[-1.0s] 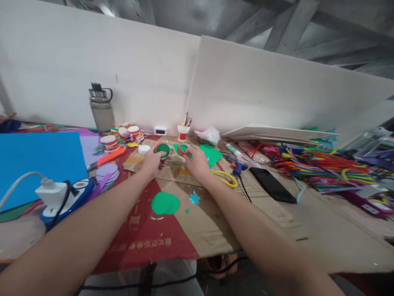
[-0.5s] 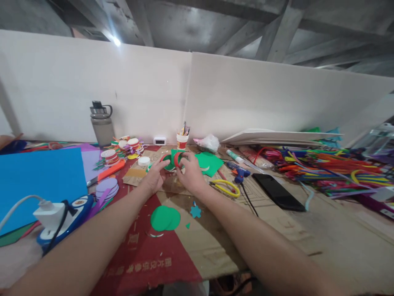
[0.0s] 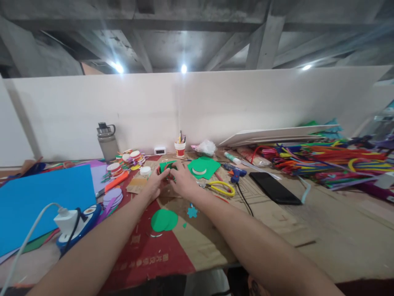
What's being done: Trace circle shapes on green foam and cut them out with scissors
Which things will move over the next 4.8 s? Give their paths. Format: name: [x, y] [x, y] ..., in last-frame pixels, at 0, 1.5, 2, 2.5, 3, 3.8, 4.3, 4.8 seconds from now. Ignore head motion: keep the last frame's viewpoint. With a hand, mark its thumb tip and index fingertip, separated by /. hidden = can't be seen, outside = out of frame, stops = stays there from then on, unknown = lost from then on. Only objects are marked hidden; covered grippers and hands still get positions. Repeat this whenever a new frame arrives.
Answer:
small red cup ring with green foam base: [164, 168] [176, 139] [174, 163] [173, 169] [176, 174] [174, 173] [173, 178] [171, 178]
wide paper cup ring on green foam: [171, 166] [184, 177] [183, 178] [189, 170] [192, 166] [184, 170] [181, 169] [180, 173]
left hand: [171, 169]/[169, 163] [177, 137]/[177, 137] [177, 159]/[176, 160] [176, 165]/[175, 163] [179, 168]/[179, 165] [176, 166]/[179, 166] [180, 170]/[182, 167] [179, 167]/[179, 165]
right hand: [170, 178]/[168, 176] [183, 170]/[187, 164] [183, 171]/[184, 167] [190, 163]/[189, 160] [193, 158]/[192, 158] [186, 164]/[186, 160] [180, 168]/[182, 160] [181, 168]/[181, 168]

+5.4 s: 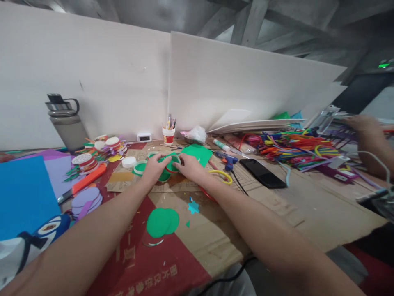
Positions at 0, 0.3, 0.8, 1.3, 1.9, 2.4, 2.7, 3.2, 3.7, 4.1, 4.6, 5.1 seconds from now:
small red cup ring with green foam base: [164, 174] hidden hidden hidden hidden hidden [164, 176] [164, 176] [164, 176] [164, 176] [164, 176] [174, 157]
wide paper cup ring on green foam: [173, 163] [175, 170] [172, 169] [173, 170] [172, 170] [171, 168] [168, 165] [174, 166] [173, 174] [170, 171] [164, 158] [156, 149]
left hand: [171, 157]/[170, 158] [175, 163]/[174, 160] [170, 163]/[171, 157] [169, 164]/[170, 158] [168, 162]/[171, 157] [167, 161]/[168, 156] [163, 158]/[164, 154] [167, 152]/[169, 154] [174, 163]/[175, 163] [169, 161]/[170, 161] [156, 152]/[154, 148] [151, 151]/[149, 146]
right hand: [174, 163]/[175, 162] [177, 162]/[179, 169] [174, 160]/[177, 169] [175, 164]/[176, 165] [176, 164]/[175, 162] [173, 163]/[174, 156] [170, 165]/[173, 155] [179, 158]/[177, 159] [176, 165]/[174, 162] [172, 164]/[174, 161] [169, 168]/[171, 170] [177, 162]/[178, 162]

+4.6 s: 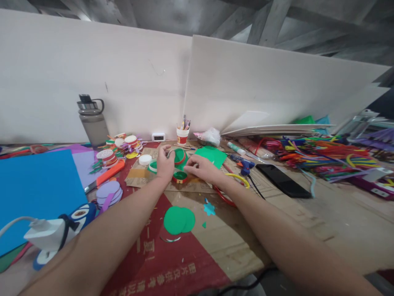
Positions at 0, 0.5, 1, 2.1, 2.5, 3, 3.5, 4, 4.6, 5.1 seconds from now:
small red cup ring with green foam base: [180, 176] [190, 156] [189, 154] [188, 154] [184, 155] [179, 153] [176, 156] [186, 162] [182, 161] hidden
wide paper cup ring on green foam: [179, 156] [172, 148] [181, 157] [189, 160] [191, 159] [187, 155] [202, 146] [192, 149] [190, 155] [179, 157]
left hand: [172, 150]/[170, 147] [168, 149]/[165, 144] [185, 154]/[184, 152] [187, 161]/[188, 151] [184, 151]/[186, 150] [180, 150]/[182, 147] [178, 156]/[180, 154] [181, 163]/[181, 160] [182, 152]/[184, 154] [183, 155]/[180, 152]
right hand: [185, 167]/[187, 169] [193, 161]/[193, 162] [193, 161]/[191, 160] [191, 157]/[193, 152] [193, 152]/[190, 152] [195, 157]/[193, 155] [212, 146]/[212, 146] [202, 148]/[202, 149] [201, 155]/[200, 155] [207, 150]/[204, 150]

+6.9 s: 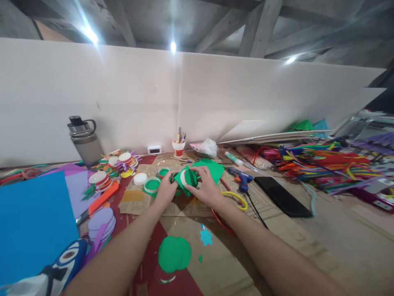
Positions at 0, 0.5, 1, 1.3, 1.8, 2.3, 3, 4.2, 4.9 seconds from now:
white cup rim on green foam scrap: [187, 178] [197, 171] [191, 176] [189, 178] [180, 173] [175, 173] [171, 174] [185, 197] [185, 197]
green foam sheet: [211, 169] [211, 169] [211, 169] [211, 169] [200, 167] [205, 165] [197, 162] [172, 161] [172, 164]
left hand: [179, 179]/[180, 173] [176, 173]/[176, 173] [177, 173]/[177, 171] [173, 168]/[177, 168] [179, 172]/[172, 166] [174, 171]/[167, 167] [169, 169]/[164, 167] [167, 166]/[165, 164] [167, 168]/[165, 169]
right hand: [187, 184]/[189, 171] [195, 174]/[200, 162] [187, 180]/[191, 164] [184, 186]/[189, 168] [197, 173]/[203, 161] [211, 174]/[209, 175] [214, 159]/[214, 160] [193, 176]/[196, 181] [173, 275]/[165, 241]

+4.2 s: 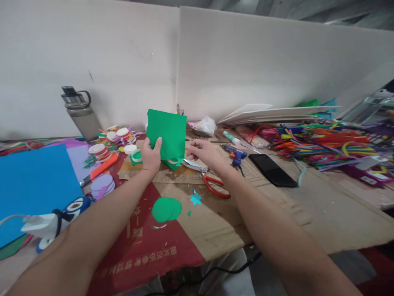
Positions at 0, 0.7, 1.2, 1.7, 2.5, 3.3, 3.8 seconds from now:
green foam sheet: [166, 135] [166, 137] [163, 134] [177, 135] [183, 128] [178, 121] [185, 120]
green foam circle: [163, 210] [162, 210] [166, 168] [181, 149] hidden hidden hidden
left hand: [161, 137]/[158, 137] [160, 140]/[159, 142] [157, 138]/[157, 141] [174, 140]/[173, 137] [183, 142]/[178, 139] [183, 141]/[177, 140] [182, 137]/[182, 140]
right hand: [184, 146]/[188, 152] [162, 223]/[157, 200] [167, 165]/[172, 167] [185, 145]/[187, 148] [187, 141]/[187, 137] [188, 137]/[189, 141] [188, 138]/[191, 144]

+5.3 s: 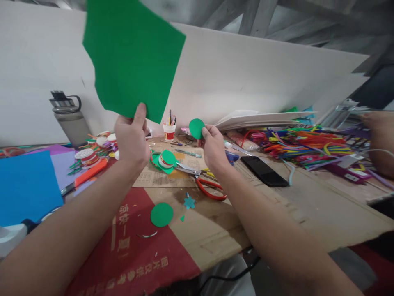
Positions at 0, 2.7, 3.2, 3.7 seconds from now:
white cup rim on green foam scrap: [167, 160] [151, 160] [146, 171] [146, 171]
green foam sheet: [132, 59] [140, 108] [157, 122] [161, 119]
green foam circle: [197, 128] [162, 179] stops
left hand: [147, 103]/[142, 116] [134, 119]/[139, 129] [160, 131]/[156, 134] [160, 130]/[153, 132]
right hand: [200, 128]/[199, 131] [156, 169]/[160, 160] [194, 173]/[197, 160] [201, 174]/[202, 162]

